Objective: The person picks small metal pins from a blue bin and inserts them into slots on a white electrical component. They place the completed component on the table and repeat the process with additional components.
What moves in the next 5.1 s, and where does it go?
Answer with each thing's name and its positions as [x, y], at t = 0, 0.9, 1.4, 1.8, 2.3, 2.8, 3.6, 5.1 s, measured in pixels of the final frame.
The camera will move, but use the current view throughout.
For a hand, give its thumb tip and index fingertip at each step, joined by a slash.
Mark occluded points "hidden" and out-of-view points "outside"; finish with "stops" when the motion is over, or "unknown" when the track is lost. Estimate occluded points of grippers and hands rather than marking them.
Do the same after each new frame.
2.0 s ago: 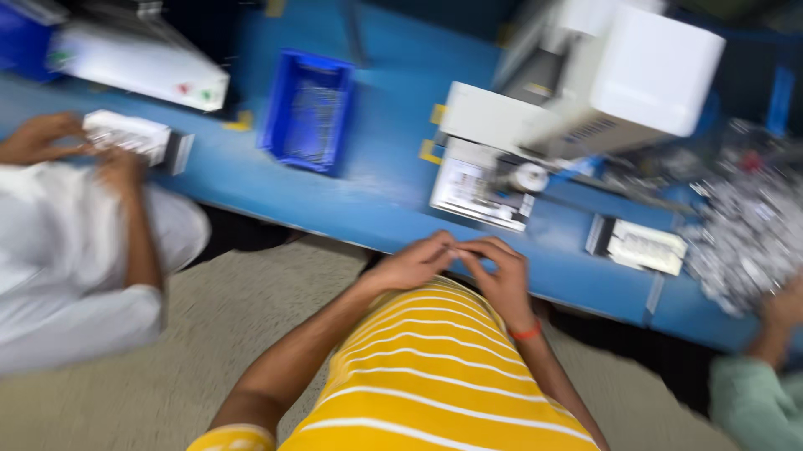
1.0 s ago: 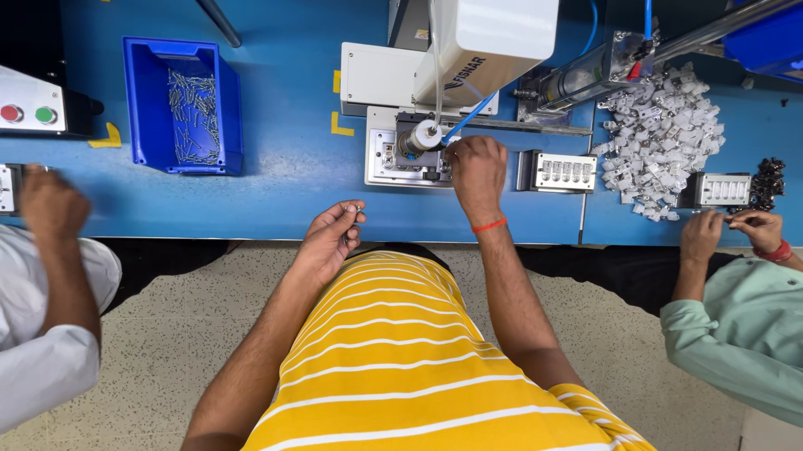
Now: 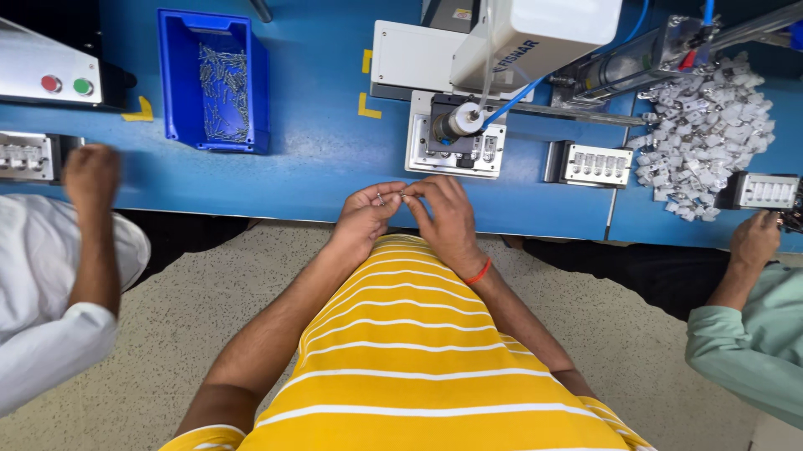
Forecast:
handful of small metal pins: [390, 199] [376, 191] [393, 207] [390, 202] [367, 206] [363, 197] [377, 190] [372, 200]
left hand: [398, 197]/[403, 187] [382, 184]/[390, 185] [409, 203]/[414, 209] [397, 201]/[405, 203] [370, 196]/[383, 191] [371, 192]/[386, 185] [384, 190]/[393, 189] [372, 209]/[365, 149]
right hand: [406, 200]/[410, 192] [482, 145]/[484, 142] [425, 206]/[425, 193] [415, 203]/[416, 193] [410, 136]/[412, 129] [411, 131]/[413, 127] [388, 185]/[385, 171] [367, 201]/[368, 189]

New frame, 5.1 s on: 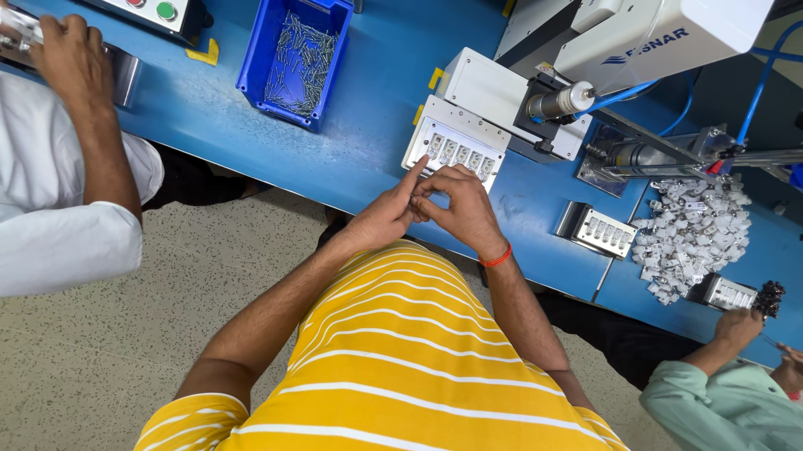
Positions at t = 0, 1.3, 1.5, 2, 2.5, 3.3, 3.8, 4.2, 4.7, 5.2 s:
metal fixture plate with white components: [455, 154] [455, 154] [455, 154] [455, 154] [455, 154] [455, 154] [455, 154] [458, 146] [392, 98] [313, 57]
handful of small metal pins: [412, 204] [369, 188] [370, 187] [373, 188] [377, 192] [376, 193] [374, 190] [376, 204] hidden hidden
left hand: [408, 213]/[422, 156] [378, 189]/[377, 151] [378, 190]/[377, 152] [381, 190]/[381, 154] [384, 193]/[385, 156] [382, 194]/[383, 157] [381, 194]/[382, 157] [377, 187]/[385, 171] [356, 188]/[363, 181] [337, 178]/[339, 171]
right hand: [415, 202]/[419, 192] [444, 139]/[446, 135] [446, 137]/[447, 135] [450, 136]/[454, 133] [458, 134]/[462, 133] [450, 132]/[455, 130] [446, 139]/[459, 126] [459, 176]/[474, 123] [400, 133]/[409, 78] [320, 89]/[324, 30]

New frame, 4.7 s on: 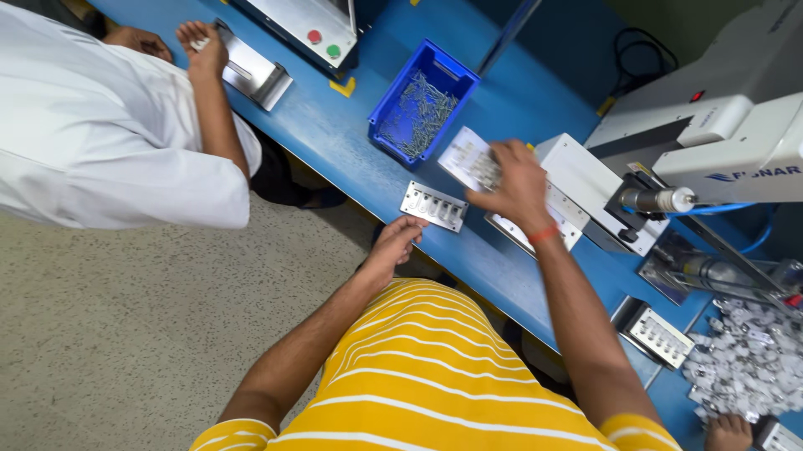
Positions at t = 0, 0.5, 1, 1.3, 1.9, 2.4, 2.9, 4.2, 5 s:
metal fixture plate with white components: [477, 164] [411, 115] [221, 55] stops
empty slotted metal fixture plate: [434, 207] [434, 207] [410, 217] [456, 232] [604, 360] [609, 360] [609, 360] [609, 360] hidden
metal fixture plate with white components: [660, 338] [660, 338] [660, 338] [660, 338] [660, 338] [639, 337] [569, 251] [529, 235] [529, 235]
left hand: [418, 231]/[425, 227] [401, 219]/[404, 213] [423, 205]/[427, 204] [441, 213]/[449, 206] [467, 245]/[471, 243] [453, 248]/[457, 243] [474, 226]/[462, 220] [429, 248]/[427, 243] [432, 135]/[431, 125]
right hand: [473, 194]/[492, 151] [408, 141]/[426, 97] [420, 230]/[424, 206] [454, 256]/[456, 236] [600, 376]/[605, 359] [610, 346]/[628, 314] [535, 270]/[565, 233] [633, 149]/[633, 142] [511, 294]/[560, 273]

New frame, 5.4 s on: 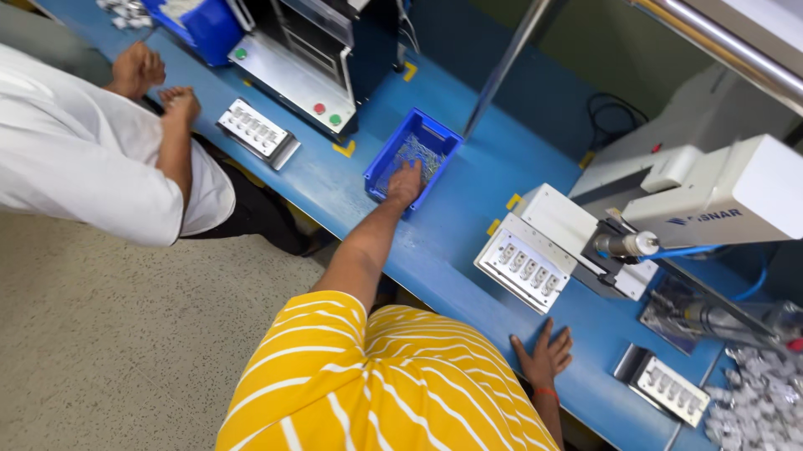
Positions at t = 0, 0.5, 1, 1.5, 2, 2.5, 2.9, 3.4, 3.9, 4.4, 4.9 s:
left hand: [424, 182]/[418, 162] [400, 154]/[414, 164] [405, 159]/[413, 158] [400, 150]/[410, 144] [393, 141]/[411, 138] [390, 157]/[399, 170] [440, 221]/[436, 253] [504, 283]/[481, 318] [502, 282]/[484, 322] [493, 278]/[477, 314] [472, 293]/[483, 290]
right hand: [509, 333]/[554, 312] [504, 331]/[548, 311] [505, 329]/[548, 308] [503, 328]/[546, 308] [504, 328]/[548, 308] [507, 333]/[552, 312] [493, 335]/[506, 326] [498, 306]/[500, 295] [497, 311]/[499, 301] [491, 306]/[491, 303] [514, 306]/[516, 304]

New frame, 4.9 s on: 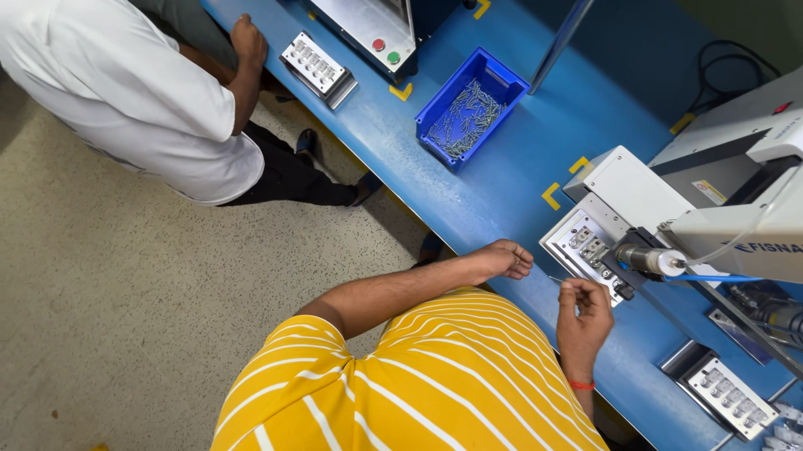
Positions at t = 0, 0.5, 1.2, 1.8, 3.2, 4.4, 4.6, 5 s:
handful of small metal pins: hidden hidden [509, 259] [509, 265] [535, 271] [511, 263] [506, 261] [511, 265]
left hand: [518, 262]/[530, 261] [519, 267]/[535, 257] [514, 266]/[525, 253] [521, 273]/[528, 260] [543, 271]/[551, 268] [528, 274]/[534, 263] [523, 271]/[530, 260] [528, 275]/[535, 268]
right hand: [566, 285]/[569, 283] [610, 303]/[613, 303] [642, 283]/[650, 283] [644, 296]/[650, 294] [546, 283]/[553, 272] [604, 246]/[612, 243] [599, 243]/[605, 240] [563, 268]/[567, 254]

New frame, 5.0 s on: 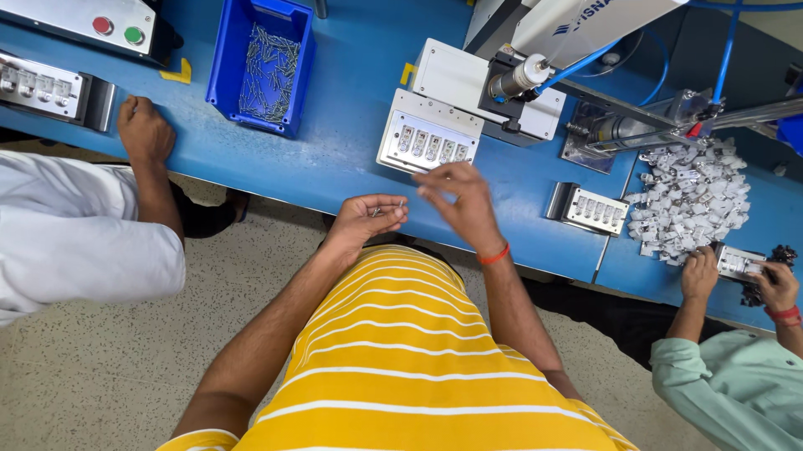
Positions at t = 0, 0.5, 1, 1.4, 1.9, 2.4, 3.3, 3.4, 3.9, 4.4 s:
handful of small metal pins: [380, 210] [397, 209] [402, 195] [387, 197] [370, 198] [371, 197] [397, 186] [386, 182] [379, 195] [393, 188]
left hand: [398, 213]/[403, 202] [402, 206]/[408, 202] [408, 193]/[412, 202] [406, 218]/[420, 214] [390, 195]/[394, 189] [390, 192]/[394, 188] [411, 182]/[416, 182] [401, 177]/[407, 176] [384, 197]/[386, 175] [398, 193]/[397, 154]
right hand: [421, 193]/[417, 178] [413, 209]/[415, 201] [422, 183]/[417, 180] [433, 178]/[429, 175] [442, 149]/[447, 144] [440, 154]/[446, 147] [418, 180]/[422, 171] [427, 163]/[431, 156] [424, 144]/[427, 137] [398, 191]/[399, 180]

